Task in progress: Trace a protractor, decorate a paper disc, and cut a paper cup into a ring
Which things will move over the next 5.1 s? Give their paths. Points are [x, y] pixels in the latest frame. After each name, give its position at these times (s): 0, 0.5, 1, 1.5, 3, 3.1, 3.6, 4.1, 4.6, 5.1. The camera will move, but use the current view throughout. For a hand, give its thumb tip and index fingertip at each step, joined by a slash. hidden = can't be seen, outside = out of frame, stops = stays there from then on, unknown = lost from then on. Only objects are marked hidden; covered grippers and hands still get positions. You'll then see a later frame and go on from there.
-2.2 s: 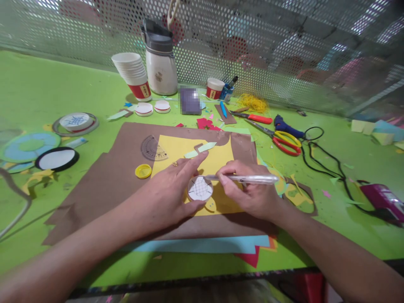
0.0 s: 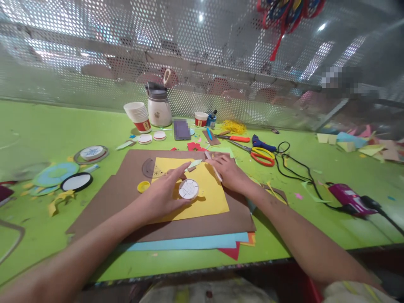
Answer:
clear white pen: [213, 167] [202, 170] stops
blue and black marker: [213, 115] [213, 115] [213, 115] [213, 115] [212, 108] [216, 106] [241, 109] [219, 147] [198, 168] [195, 171]
left hand: [191, 197]/[191, 163] [187, 201]/[194, 165] [193, 197]/[193, 165] [186, 192]/[185, 164] [178, 196]/[189, 166] [181, 197]/[191, 168] [183, 206]/[189, 170] [186, 200]/[189, 168] [189, 200]/[190, 165] [190, 199]/[192, 166]
right hand: [215, 172]/[205, 163] [221, 162]/[208, 155] [214, 180]/[207, 173] [243, 139]/[243, 135] [214, 101]/[216, 100] [217, 98]/[219, 98] [255, 100]/[256, 106] [237, 140]/[234, 142] [208, 175]/[204, 169] [206, 176]/[203, 171]

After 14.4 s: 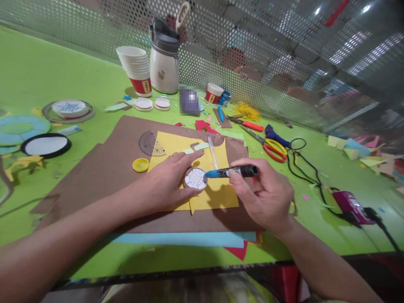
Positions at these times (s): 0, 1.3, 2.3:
right hand: [232, 174]/[233, 169] [238, 169]/[242, 165] [234, 168]/[238, 161]

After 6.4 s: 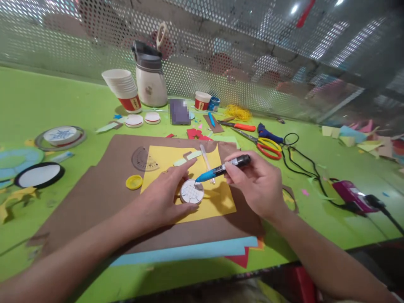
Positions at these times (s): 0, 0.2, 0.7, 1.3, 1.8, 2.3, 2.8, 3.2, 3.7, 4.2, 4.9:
blue and black marker: [222, 170] [219, 173] [214, 178] [215, 178] [218, 180] [222, 178] [219, 179] [217, 180] [223, 177] [223, 181] [217, 180]
right hand: [225, 168]/[227, 166] [221, 175]/[223, 169] [215, 182]/[218, 173] [217, 180]/[219, 174] [219, 183]/[222, 175] [222, 182]/[225, 173] [220, 183]/[222, 174] [218, 185]/[220, 175] [224, 179]/[226, 172] [222, 183]/[225, 175] [217, 183]/[220, 174]

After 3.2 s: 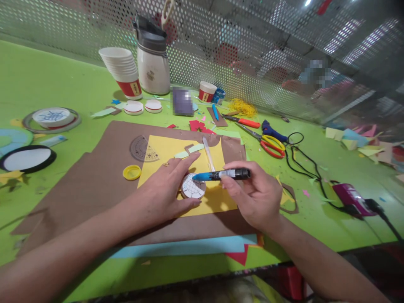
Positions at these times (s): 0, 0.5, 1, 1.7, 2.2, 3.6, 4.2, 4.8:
blue and black marker: [221, 175] [227, 172] [228, 176] [221, 175] [233, 172] [223, 173] [224, 174] [221, 176]
right hand: [221, 180]/[224, 171] [228, 175]/[232, 167] [226, 179]/[231, 171] [220, 178]/[225, 169] [236, 174]/[239, 166] [225, 178]/[227, 168] [225, 177]/[228, 168] [222, 180]/[225, 172]

